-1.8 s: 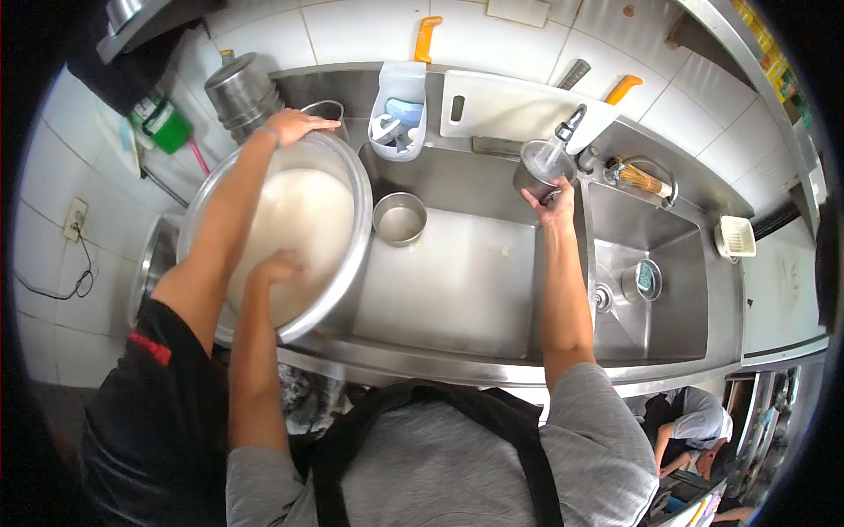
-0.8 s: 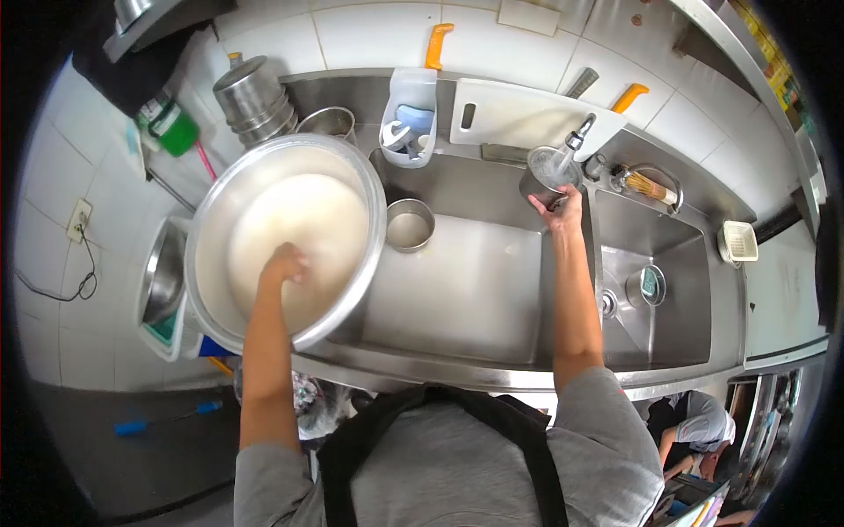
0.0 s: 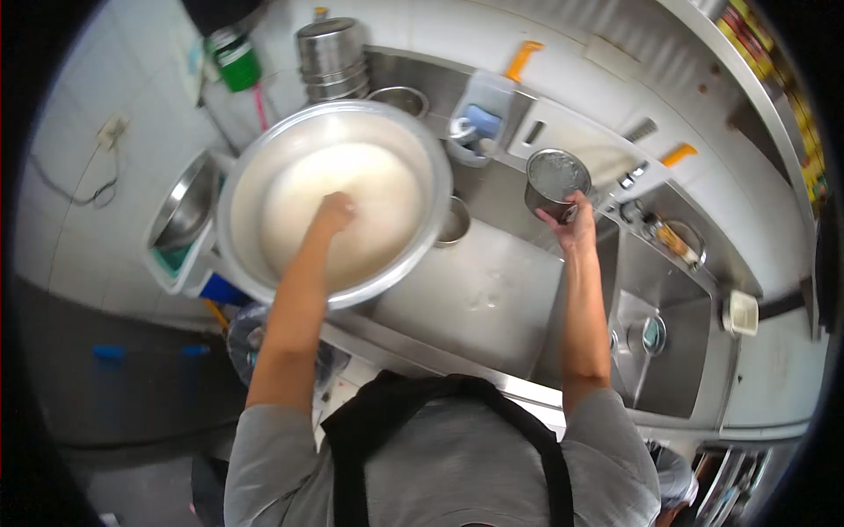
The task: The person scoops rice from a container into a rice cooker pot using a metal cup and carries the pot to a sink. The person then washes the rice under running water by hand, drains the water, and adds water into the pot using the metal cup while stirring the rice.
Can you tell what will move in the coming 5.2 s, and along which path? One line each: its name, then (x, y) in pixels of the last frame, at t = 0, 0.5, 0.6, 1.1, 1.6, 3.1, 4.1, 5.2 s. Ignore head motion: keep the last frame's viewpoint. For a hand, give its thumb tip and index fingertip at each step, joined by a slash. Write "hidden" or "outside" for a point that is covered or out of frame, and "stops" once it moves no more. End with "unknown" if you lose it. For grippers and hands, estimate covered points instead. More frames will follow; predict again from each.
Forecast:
metal cup: (557, 183) (401, 135) (374, 144) (576, 218) (571, 220) (587, 215) (589, 212) (597, 210)
left hand: (353, 217)/(350, 209) (359, 235)/(344, 208) (351, 240)/(344, 211) (358, 230)/(340, 211) (356, 258)/(338, 243) (282, 269)/(280, 264) (292, 228)/(273, 215) (362, 199)/(346, 175)
right hand: (569, 194)/(566, 192) (406, 165)/(418, 112) (391, 182)/(376, 135) (590, 220)/(582, 220) (583, 226)/(577, 224) (596, 220)/(589, 221) (600, 221)/(592, 219) (606, 221)/(600, 222)

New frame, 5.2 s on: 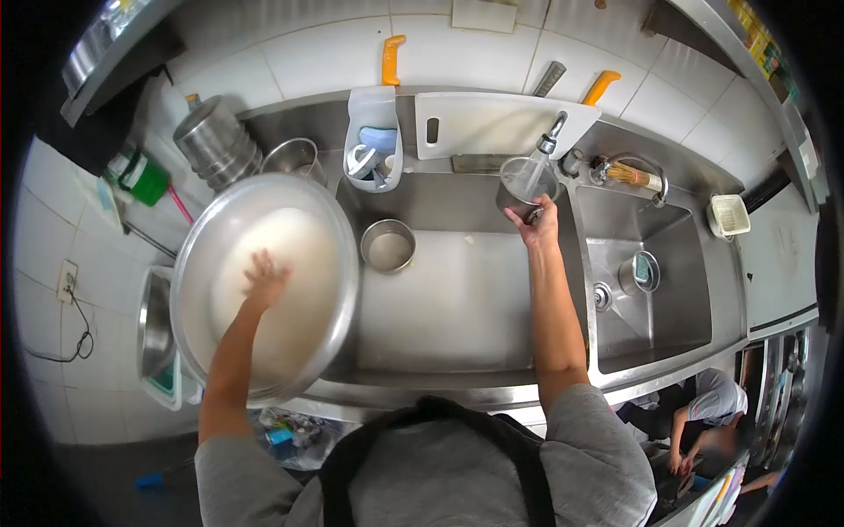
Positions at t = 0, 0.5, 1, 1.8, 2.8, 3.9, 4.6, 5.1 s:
metal cup: (526, 187) (526, 191) (525, 195) (521, 196) (516, 195) (327, 218) (518, 211) (519, 202)
left hand: (290, 271)/(269, 253) (286, 315)/(267, 280) (301, 332)/(287, 300) (287, 307)/(282, 287) (273, 302)/(274, 299) (292, 310)/(280, 296) (271, 297)/(273, 288) (282, 319)/(278, 308)
right hand: (539, 195)/(534, 198) (537, 196)/(529, 193) (536, 203)/(529, 199) (533, 206)/(523, 202) (530, 205)/(521, 201) (325, 252)/(341, 206) (530, 215)/(519, 211) (527, 212)/(526, 211)

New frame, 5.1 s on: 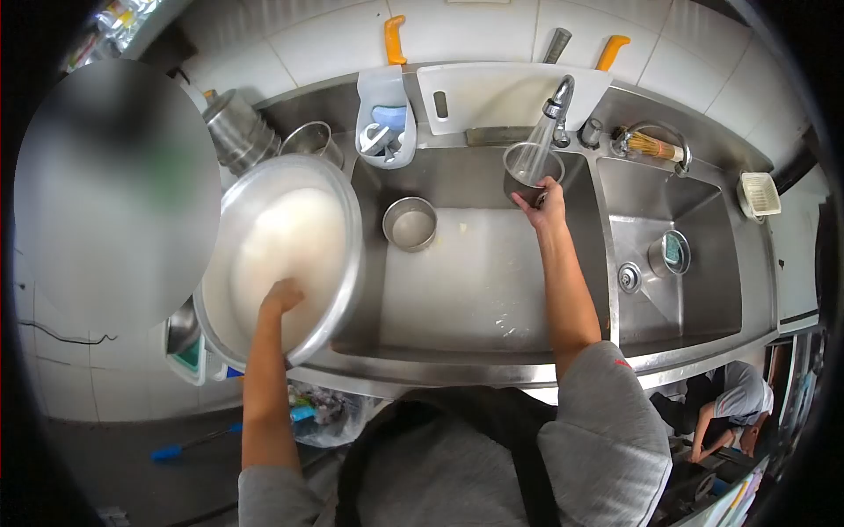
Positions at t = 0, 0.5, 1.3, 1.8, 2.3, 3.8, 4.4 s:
metal cup: (531, 171) (530, 175) (509, 192) (520, 192) (531, 192) (536, 162) (535, 156)
left hand: (300, 294)/(297, 283) (291, 285)/(293, 286) (262, 263)/(259, 260) (303, 299)/(302, 292) (310, 303)/(305, 299) (297, 279)/(299, 279) (274, 246)/(276, 263)
right hand: (539, 181)/(539, 180) (537, 183)/(536, 183) (522, 183)/(506, 186) (500, 180)/(488, 183) (526, 202)/(519, 201) (546, 167)/(538, 164) (546, 162)/(538, 158)

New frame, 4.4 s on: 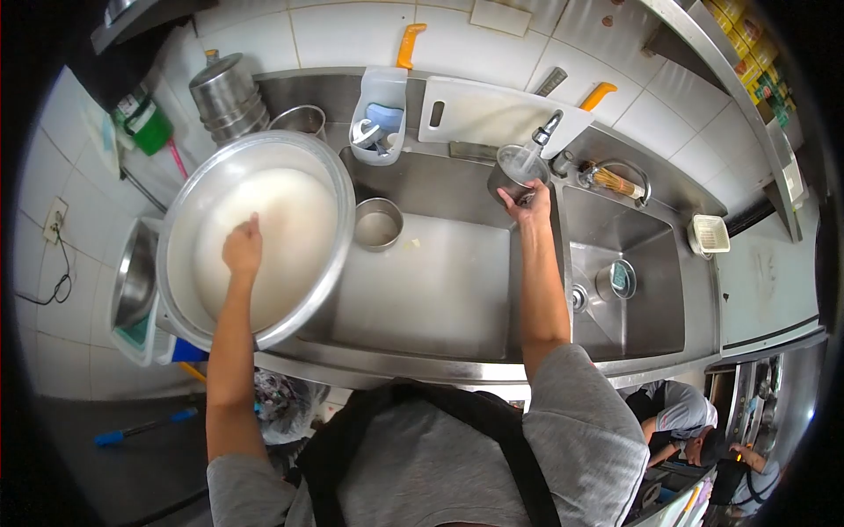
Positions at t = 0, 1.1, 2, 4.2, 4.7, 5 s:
metal cup: (518, 174) (520, 169) (338, 156) hidden (514, 185) (508, 188)
left hand: (259, 218)/(256, 237) (268, 254)/(250, 234) (291, 268)/(256, 237) unknown
right hand: (528, 181)/(520, 177) (529, 178)/(521, 174) (360, 168)/(371, 132) unknown

